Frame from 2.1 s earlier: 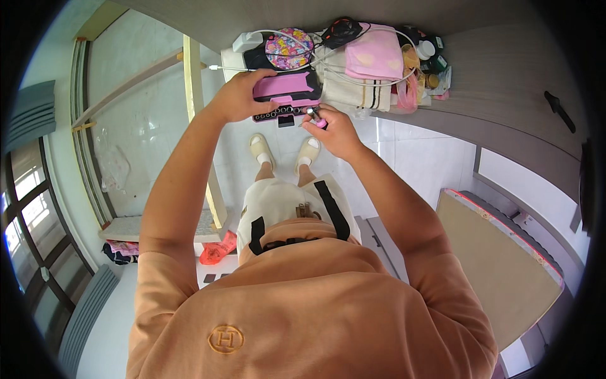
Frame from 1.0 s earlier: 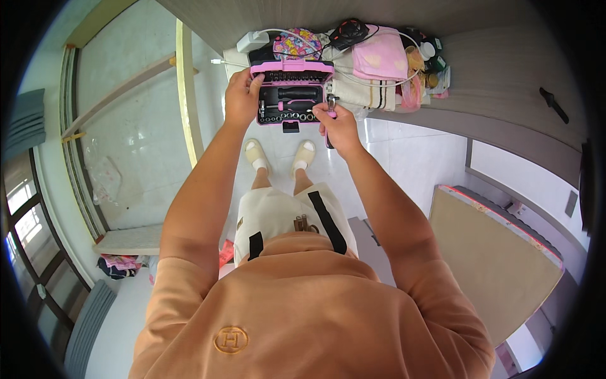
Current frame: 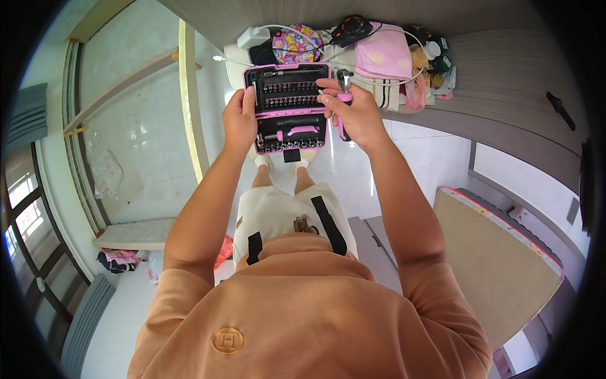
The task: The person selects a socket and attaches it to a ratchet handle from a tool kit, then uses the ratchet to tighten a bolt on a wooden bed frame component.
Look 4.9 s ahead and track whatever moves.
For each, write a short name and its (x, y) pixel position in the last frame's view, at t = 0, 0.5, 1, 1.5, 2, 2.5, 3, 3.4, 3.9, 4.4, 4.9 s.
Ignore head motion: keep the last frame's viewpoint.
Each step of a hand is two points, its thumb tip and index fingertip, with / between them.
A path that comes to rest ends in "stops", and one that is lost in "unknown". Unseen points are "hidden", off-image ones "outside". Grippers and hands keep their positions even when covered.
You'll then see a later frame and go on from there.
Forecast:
pink and black tool case: (289, 107) (293, 111) (294, 110) (295, 109) (298, 111) (297, 113) (299, 114) (299, 112) (298, 109) (299, 107) (304, 108)
pink and black ratchet handle: (345, 100) (345, 91) (331, 88) (331, 88) (326, 87) (335, 87) (331, 93) (362, 87) (361, 88) (337, 100) (333, 94)
left hand: (250, 88)/(253, 103) (253, 94)/(259, 105) (256, 92)/(262, 101) (258, 92)/(265, 100) (262, 92)/(269, 100) (264, 93)/(269, 102) (265, 94)/(270, 101) (257, 92)/(266, 99) (252, 94)/(264, 97) (256, 93)/(266, 94) (267, 93)/(273, 94)
right hand: (324, 99)/(320, 90) (321, 87)/(319, 82) (312, 85)/(320, 82) (320, 90)/(323, 78) (324, 92)/(322, 76) (323, 92)/(328, 80) (322, 97)/(322, 86) (339, 68)/(330, 75) (338, 85)/(338, 80) (319, 101)/(323, 92) (323, 99)/(326, 85)

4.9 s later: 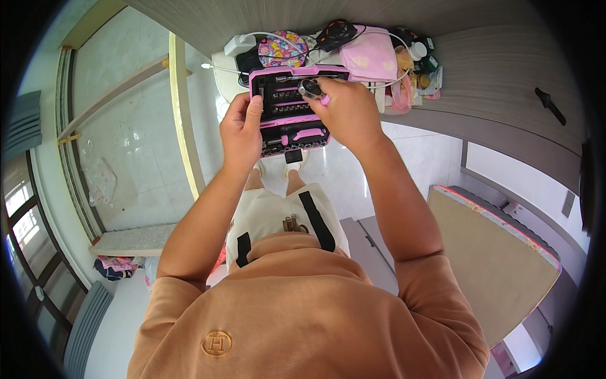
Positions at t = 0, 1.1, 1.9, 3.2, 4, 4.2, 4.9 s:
pink and black tool case: (294, 111) (279, 105) (287, 113) stops
pink and black ratchet handle: (321, 97) (359, 112) (366, 96) (349, 96) (347, 90) (347, 90) (322, 97)
small metal socket bit: hidden (330, 102) (336, 82) (314, 91) (311, 87) (312, 88) hidden
left hand: (257, 97)/(263, 99) (232, 94)/(247, 100) (241, 100)/(255, 102) (248, 97)/(258, 100) (245, 95)/(256, 102) (245, 95)/(255, 100) (250, 100)/(257, 102)
right hand: (312, 102)/(315, 88) (341, 102)/(341, 97) (344, 86)/(340, 78) (322, 93)/(320, 88) (319, 88)/(318, 83) (320, 89)/(320, 86) (303, 97)/(308, 89)

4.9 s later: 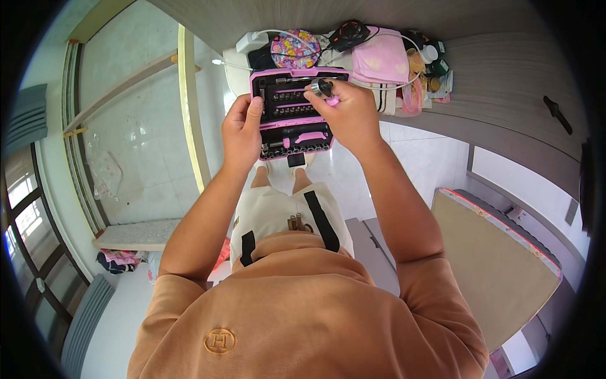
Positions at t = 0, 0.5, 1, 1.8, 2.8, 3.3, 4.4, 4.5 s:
pink and black tool case: (294, 113) (295, 116) (296, 116) (297, 117) (279, 111) (286, 115) (288, 99) (288, 99)
pink and black ratchet handle: (330, 98) (327, 103) (330, 100) (321, 102) (332, 149) (335, 148) (341, 133) (344, 134)
left hand: (258, 99)/(265, 101) (259, 101)/(266, 104) (260, 103)/(267, 104) (264, 102)/(270, 105) (240, 102)/(251, 102) (249, 107)/(255, 102) (248, 120)/(256, 90) (248, 121)/(256, 90)
right hand: (311, 98)/(316, 89) (315, 105)/(315, 89) (312, 104)/(321, 94) (307, 106)/(317, 101) (317, 138)/(317, 139) (318, 137)/(318, 138) (333, 115)/(333, 116) (335, 116)/(335, 117)

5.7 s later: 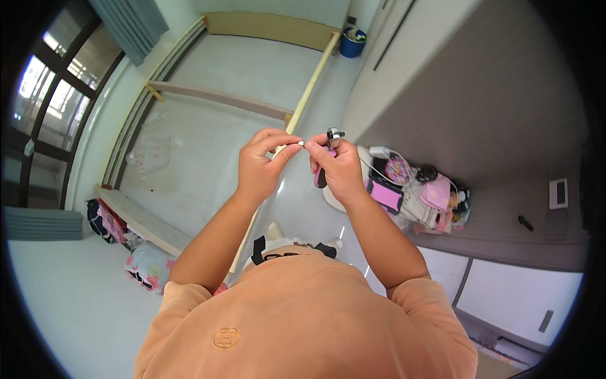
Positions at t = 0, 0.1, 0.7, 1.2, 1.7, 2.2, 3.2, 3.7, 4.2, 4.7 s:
pink and black ratchet handle: (328, 156) (304, 144) (255, 83) (272, 46) (238, 25) (209, 12) outside outside outside (290, 8)
small metal socket bit: (301, 143) (276, 132) (240, 71) (262, 34) (234, 21) (205, 8) outside outside outside (297, 6)
left hand: (298, 146)/(296, 140) (275, 139)/(272, 132) (239, 73)/(238, 68) (259, 36)/(259, 33) (232, 23)/(233, 22) (201, 10)/(203, 8) outside outside outside (297, 5)/(295, 7)
right hand: (311, 144)/(307, 145) (283, 133)/(282, 135) (246, 75)/(243, 82) (265, 35)/(258, 40) (238, 16)/(231, 24) (209, 2)/(203, 12) outside outside outside (291, 5)/(294, 8)

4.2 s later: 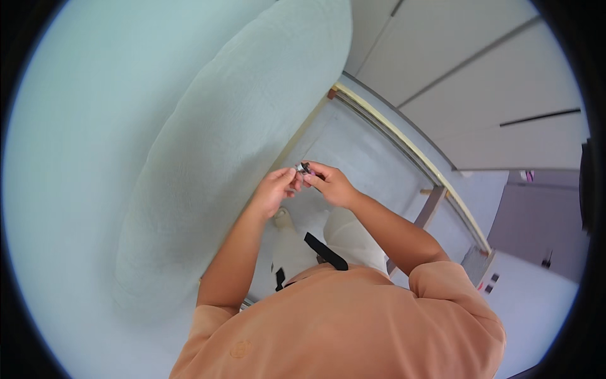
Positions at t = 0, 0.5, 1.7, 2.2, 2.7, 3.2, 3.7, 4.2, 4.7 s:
pink and black ratchet handle: (312, 173) (351, 146) (324, 103) stops
small metal socket bit: (352, 143) (345, 131) (326, 94) stops
left hand: (293, 167)/(298, 178) (344, 131)/(341, 136) (308, 116)/(309, 114) stops
right hand: (304, 175)/(298, 166) (349, 145)/(345, 139) (324, 98)/(321, 101) stops

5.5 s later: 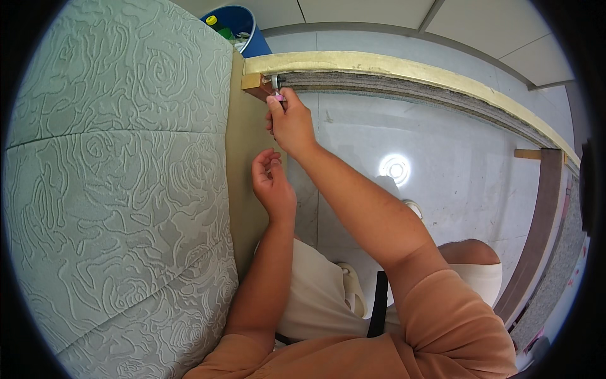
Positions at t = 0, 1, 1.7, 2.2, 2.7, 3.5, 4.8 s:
pink and black ratchet handle: (277, 98) (263, 107) (282, 95) (348, 143) hidden hidden hidden
small metal socket bit: (268, 81) hidden (269, 82) (326, 124) hidden hidden hidden
left hand: (274, 160)/(271, 151) (273, 161)/(271, 151) (272, 161)/(270, 151) (295, 149)/(296, 140) unknown
right hand: (268, 100)/(272, 99) (263, 87)/(259, 100) (271, 101)/(282, 97) (341, 135)/(341, 147) unknown

